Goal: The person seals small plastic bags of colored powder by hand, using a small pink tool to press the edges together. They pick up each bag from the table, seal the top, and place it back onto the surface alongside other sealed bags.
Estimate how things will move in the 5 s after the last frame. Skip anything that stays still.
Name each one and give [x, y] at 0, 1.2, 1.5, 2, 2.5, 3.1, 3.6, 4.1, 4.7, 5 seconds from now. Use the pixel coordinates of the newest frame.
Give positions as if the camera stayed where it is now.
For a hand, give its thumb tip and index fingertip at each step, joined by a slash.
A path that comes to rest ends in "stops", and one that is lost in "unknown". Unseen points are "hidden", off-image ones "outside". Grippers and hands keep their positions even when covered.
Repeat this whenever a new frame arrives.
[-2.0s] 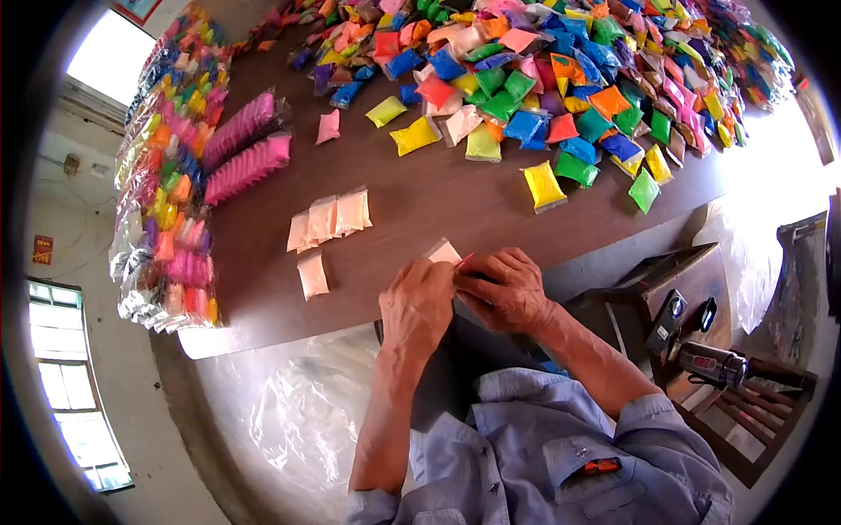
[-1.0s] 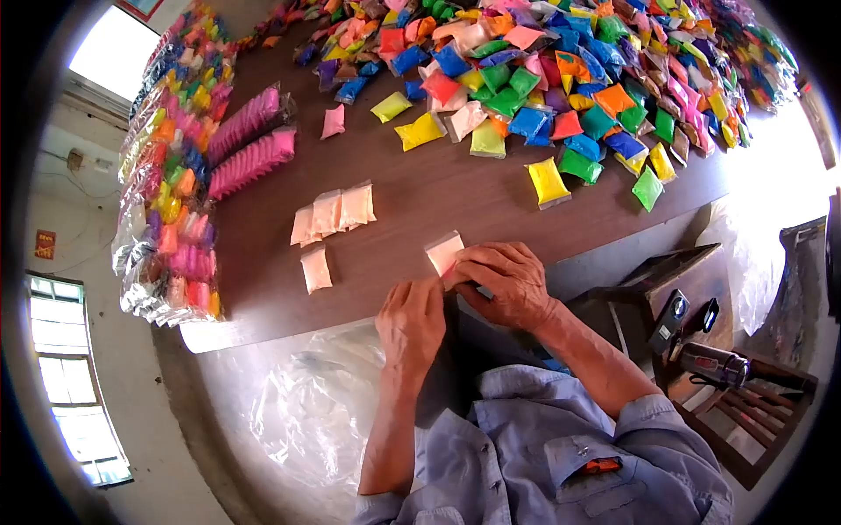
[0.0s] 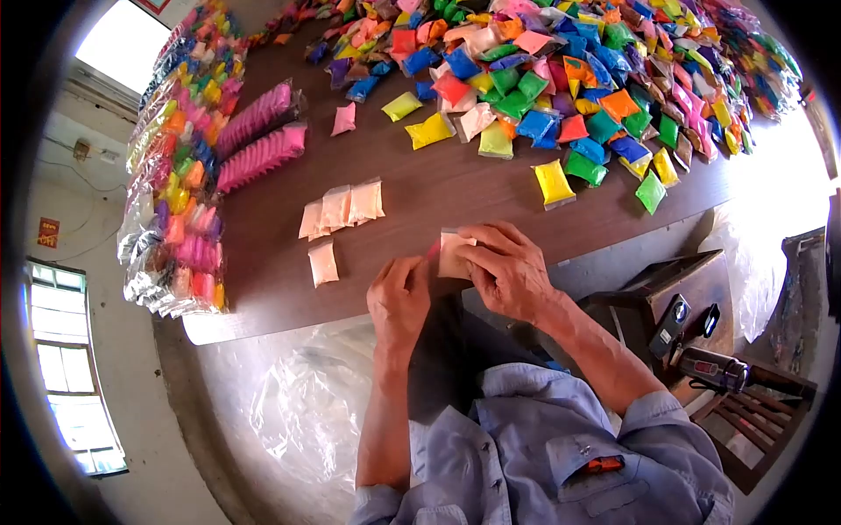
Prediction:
peach powder bag: [456, 255] [443, 254] [439, 255] [441, 259] [439, 256] [440, 247] [451, 255] [439, 256] stops
small pink tool: [431, 252] [445, 273] [418, 270] [426, 264] [437, 257] [451, 247] [437, 240] [410, 247] [410, 256] [410, 260]
left hand: [421, 264]/[420, 261] [431, 286]/[431, 284] [415, 286]/[413, 285] [419, 277]/[418, 276] [437, 272]/[436, 275] [438, 255]/[433, 261] [436, 249]/[431, 255] [402, 254]/[400, 263] [424, 279]/[422, 278] [405, 272]/[404, 271]
right hand: [476, 265]/[468, 251] [465, 259]/[456, 243] [465, 261]/[461, 245] [458, 271]/[459, 241] [458, 275]/[461, 250] [457, 274]/[462, 249] [459, 272]/[465, 251] [455, 272]/[461, 250] [452, 273]/[457, 246] [451, 272]/[451, 246]

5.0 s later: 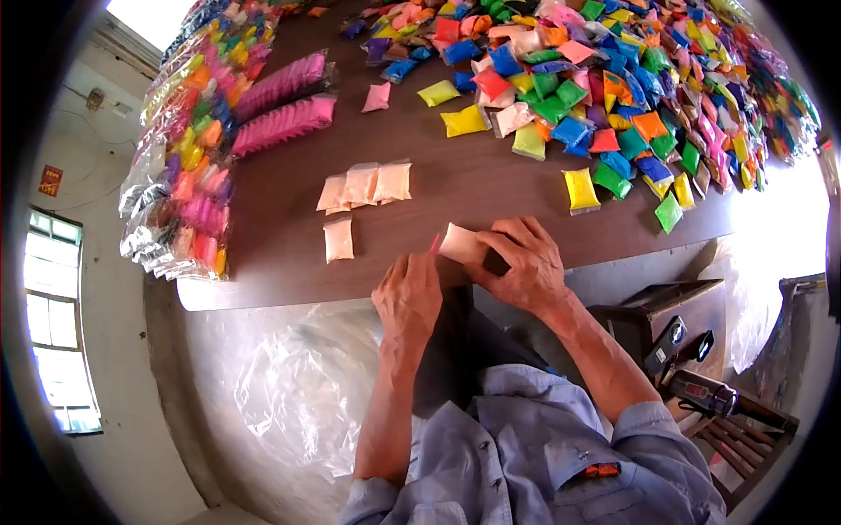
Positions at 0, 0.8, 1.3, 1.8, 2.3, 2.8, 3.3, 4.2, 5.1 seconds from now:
peach powder bag: [463, 245] [471, 238] [471, 240] [472, 239] [381, 238] [369, 234] stops
small pink tool: [435, 245] [280, 236] [278, 236] [277, 237] [273, 238] [274, 237] [276, 236] [280, 237] [295, 250]
pale peach powder bag: [514, 118] [514, 118] [514, 118] [514, 118] [514, 118] [514, 118] [514, 118] [504, 181] [498, 227]
left hand: [428, 257]/[427, 256] [281, 244]/[280, 246] [276, 245]/[276, 249] [276, 247]/[275, 251] [272, 247]/[271, 252] [274, 248]/[272, 249] [275, 246]/[274, 247] [280, 246]/[277, 249] [497, 249]/[491, 244]
right hand: [475, 263]/[480, 236] [469, 283]/[471, 239] [461, 277]/[468, 229] [456, 266]/[458, 232] [381, 258]/[368, 240] [369, 254]/[357, 237] [425, 233]/[422, 219] [505, 178]/[513, 163] [515, 231]/[519, 219]

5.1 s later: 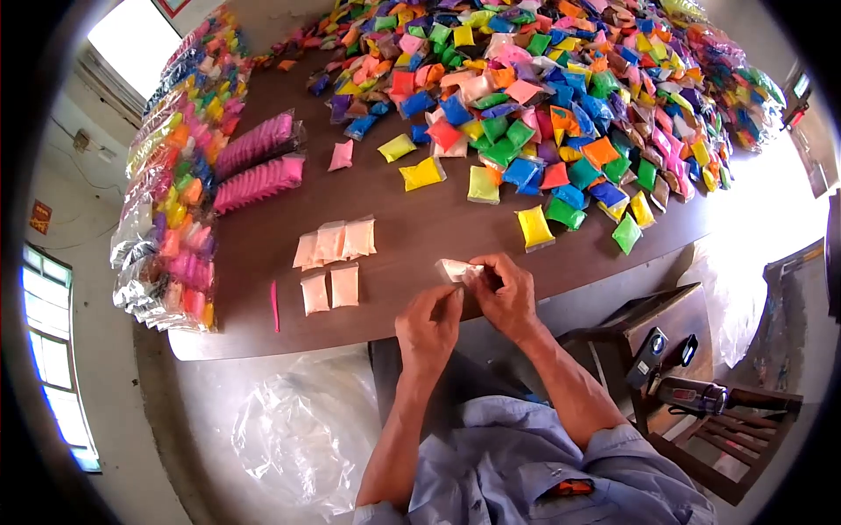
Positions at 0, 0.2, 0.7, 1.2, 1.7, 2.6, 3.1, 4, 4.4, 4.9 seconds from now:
pale peach powder bag: [457, 272] [458, 272] [445, 283] [462, 277] [462, 291] [454, 282] [452, 269] [452, 263] [449, 265] [444, 269]
left hand: [455, 293]/[449, 290] [454, 290]/[447, 288] [426, 267]/[437, 281] [444, 264]/[449, 266] [443, 270]/[444, 276] [445, 269]/[443, 283] [447, 270]/[448, 279] [447, 277]/[446, 283] [448, 269]/[452, 274] [438, 267]/[442, 280]
right hand: [471, 275]/[475, 263] [473, 276]/[476, 264] [463, 303]/[463, 285] [468, 269]/[468, 263] [465, 267]/[465, 267] [464, 265]/[466, 265] [463, 265]/[469, 263] [466, 261]/[474, 260] [466, 267]/[473, 263] [465, 267]/[468, 267]

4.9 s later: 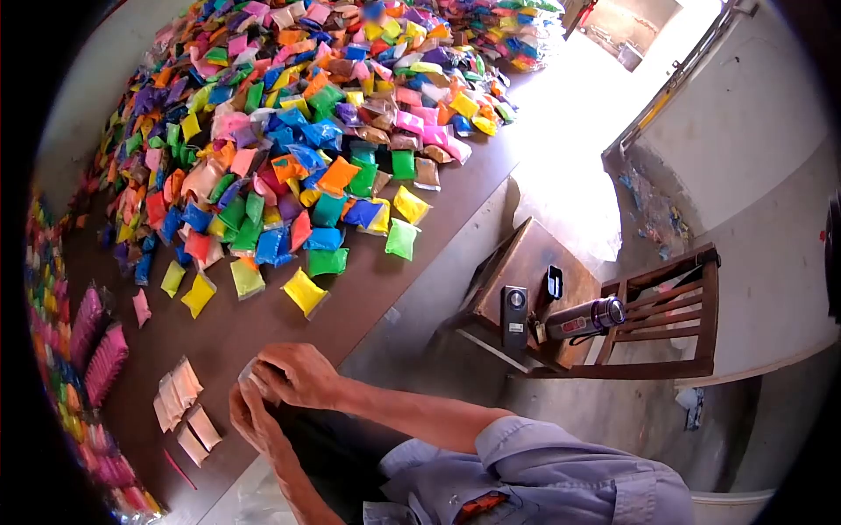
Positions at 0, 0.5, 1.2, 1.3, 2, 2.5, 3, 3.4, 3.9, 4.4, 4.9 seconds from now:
pale peach powder bag: [252, 377] [251, 371] [260, 376] [258, 376] [247, 370] [247, 369] [246, 366] [251, 354] [252, 350] stops
left hand: [242, 382]/[256, 387] [233, 367]/[244, 371] [243, 370]/[247, 367] [242, 371]/[248, 369] [241, 371]/[252, 381] [242, 372]/[253, 374] [244, 372]/[257, 377] [254, 371]/[262, 374] [259, 371]/[262, 380] [251, 372]/[260, 375] [249, 373]/[259, 378]
right hand: [259, 371]/[264, 367] [259, 366]/[263, 359] [261, 360]/[258, 353] [257, 362]/[257, 354] [250, 366]/[255, 359] [251, 367]/[255, 360] [252, 367]/[257, 360] [258, 356]/[264, 350] stops

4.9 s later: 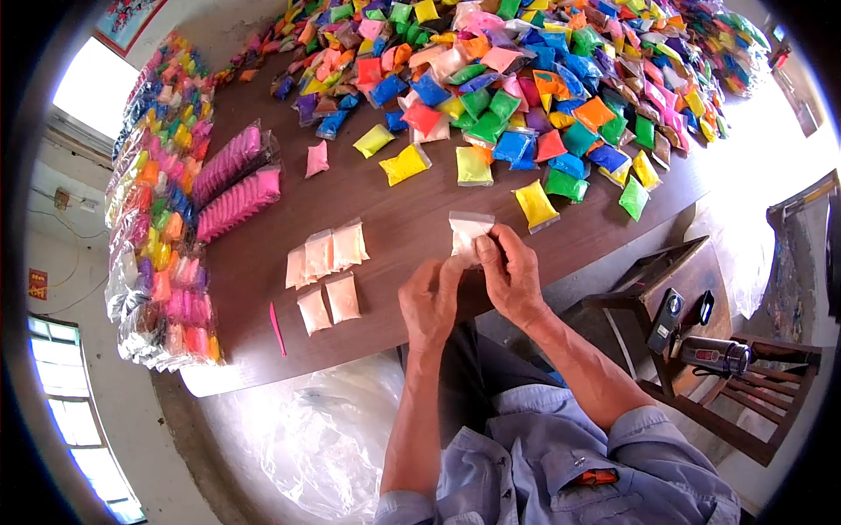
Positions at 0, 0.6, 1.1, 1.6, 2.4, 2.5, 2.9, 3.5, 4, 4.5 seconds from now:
pale peach powder bag: [469, 235] [462, 244] [460, 249] [457, 267] [458, 266] [456, 265] [456, 268] [454, 260] [456, 258] [454, 249]
right hand: [479, 241]/[480, 238] [473, 246]/[479, 250] [473, 247]/[477, 246] [469, 255]/[468, 249] [468, 254]/[470, 248] [467, 253]/[469, 247] [466, 256]/[468, 250] [470, 254]/[471, 245] [475, 255]/[472, 243] [476, 252]/[474, 234]

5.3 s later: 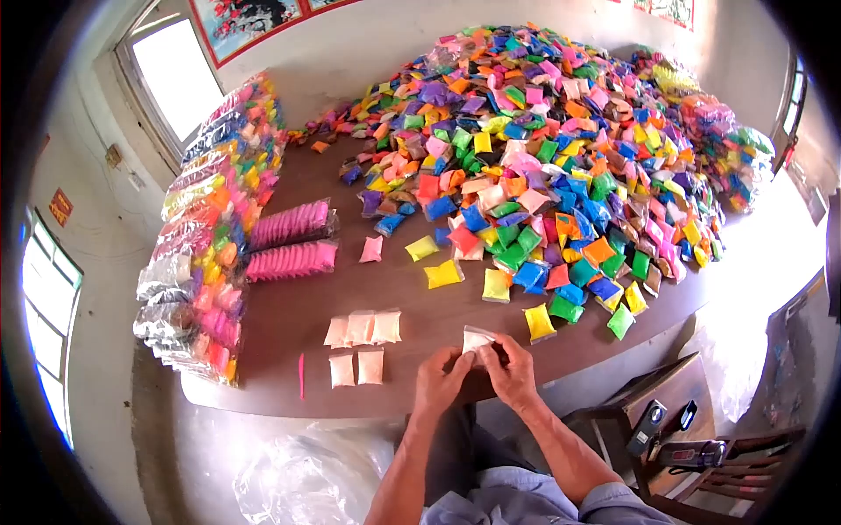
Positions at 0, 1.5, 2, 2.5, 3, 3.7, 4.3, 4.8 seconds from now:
small pink tool: [301, 375] [301, 367] [302, 364] [294, 370] [413, 394] [465, 376] [483, 382] [476, 380]
pale peach powder bag: [477, 344] [467, 350] [466, 352] [468, 358] [484, 382] stops
left hand: [469, 355]/[464, 352] [310, 378]/[306, 380] [300, 376]/[297, 376] [293, 382]/[291, 380] [410, 413]/[410, 409] [464, 387]/[462, 388] [469, 395]/[471, 394] [467, 391]/[470, 389]
right hand: [484, 349]/[485, 338] [473, 352]/[480, 332] [474, 353]/[480, 332] [477, 355]/[481, 343] [497, 384]/[505, 358] [496, 389]/[504, 370] [497, 391]/[501, 377] [498, 389]/[502, 379]

